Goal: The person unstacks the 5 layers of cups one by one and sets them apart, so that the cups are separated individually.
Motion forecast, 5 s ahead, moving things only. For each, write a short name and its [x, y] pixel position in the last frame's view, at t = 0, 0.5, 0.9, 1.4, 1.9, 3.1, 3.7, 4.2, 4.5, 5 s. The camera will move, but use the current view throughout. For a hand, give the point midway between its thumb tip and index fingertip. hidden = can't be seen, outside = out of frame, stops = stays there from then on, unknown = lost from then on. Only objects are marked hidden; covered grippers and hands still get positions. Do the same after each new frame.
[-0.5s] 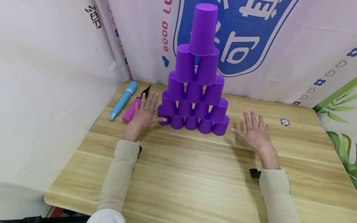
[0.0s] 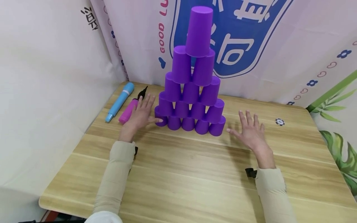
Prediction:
purple plastic cup: [200, 31] [200, 31] [200, 31] [200, 31] [200, 32] [257, 70] [249, 105] [248, 109] [248, 109] [243, 108]
right hand: [229, 119] [228, 117] [234, 79] [205, 11] [195, 21] [255, 63] [248, 100] [246, 105] [247, 104] [240, 68]

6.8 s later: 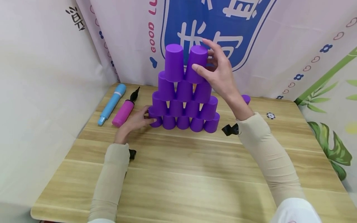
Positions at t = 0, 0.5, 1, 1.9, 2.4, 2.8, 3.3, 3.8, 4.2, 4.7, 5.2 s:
purple plastic cup: [196, 64] [215, 55] [255, 71] [259, 100] [252, 105] [250, 105] [242, 104] stops
right hand: [193, 54] [215, 47] [256, 63] [260, 95] [255, 101] [252, 101] [256, 90] [229, 58] [184, 49] [174, 54] [170, 54]

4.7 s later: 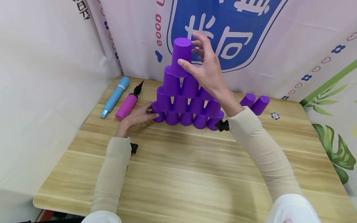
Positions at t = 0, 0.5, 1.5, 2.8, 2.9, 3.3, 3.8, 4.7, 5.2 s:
purple plastic cup: [181, 57] [181, 57] [256, 57] [237, 110] [237, 110] [237, 109] [233, 110] stops
purple plastic cup: [205, 94] [205, 94] [205, 94] [205, 94] [205, 94] [205, 94] [205, 94] [208, 84] [209, 83]
right hand: [183, 48] [179, 48] [256, 50] [236, 106] [235, 106] [235, 107] [237, 84] [205, 79] [206, 78]

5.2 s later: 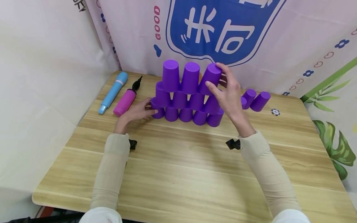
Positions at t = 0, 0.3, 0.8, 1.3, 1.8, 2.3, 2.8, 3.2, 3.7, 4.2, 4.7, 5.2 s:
purple plastic cup: [210, 79] [221, 76] [249, 83] [259, 97] [256, 102] [250, 107] [248, 109] stops
right hand: [207, 74] [218, 72] [246, 78] [257, 91] [254, 97] [249, 102] [248, 104] [248, 105] [250, 92] [214, 72] [190, 71] [188, 71]

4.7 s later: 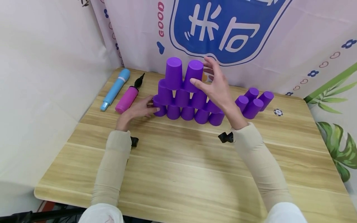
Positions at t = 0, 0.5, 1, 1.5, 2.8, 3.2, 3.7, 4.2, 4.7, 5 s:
purple plastic cup: [194, 76] [194, 76] [194, 75] [215, 74] [254, 90] [262, 96] [270, 100] [277, 102] [272, 110] [268, 111]
right hand: [193, 69] [192, 69] [191, 69] [214, 69] [253, 85] [260, 91] [270, 96] [277, 97] [272, 104] [269, 107]

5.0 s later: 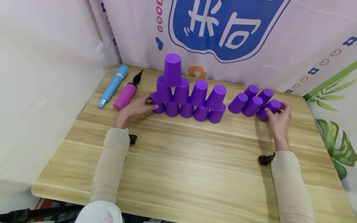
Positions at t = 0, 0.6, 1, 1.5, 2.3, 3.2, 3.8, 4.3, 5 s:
purple plastic cup: [173, 70] [173, 70] [173, 70] [173, 70] [173, 70] [173, 69] [175, 67] [222, 73] [263, 103]
right hand: [269, 105] [267, 106] [271, 102] [258, 83] [182, 63] [168, 63] [172, 62] [222, 70] [263, 98]

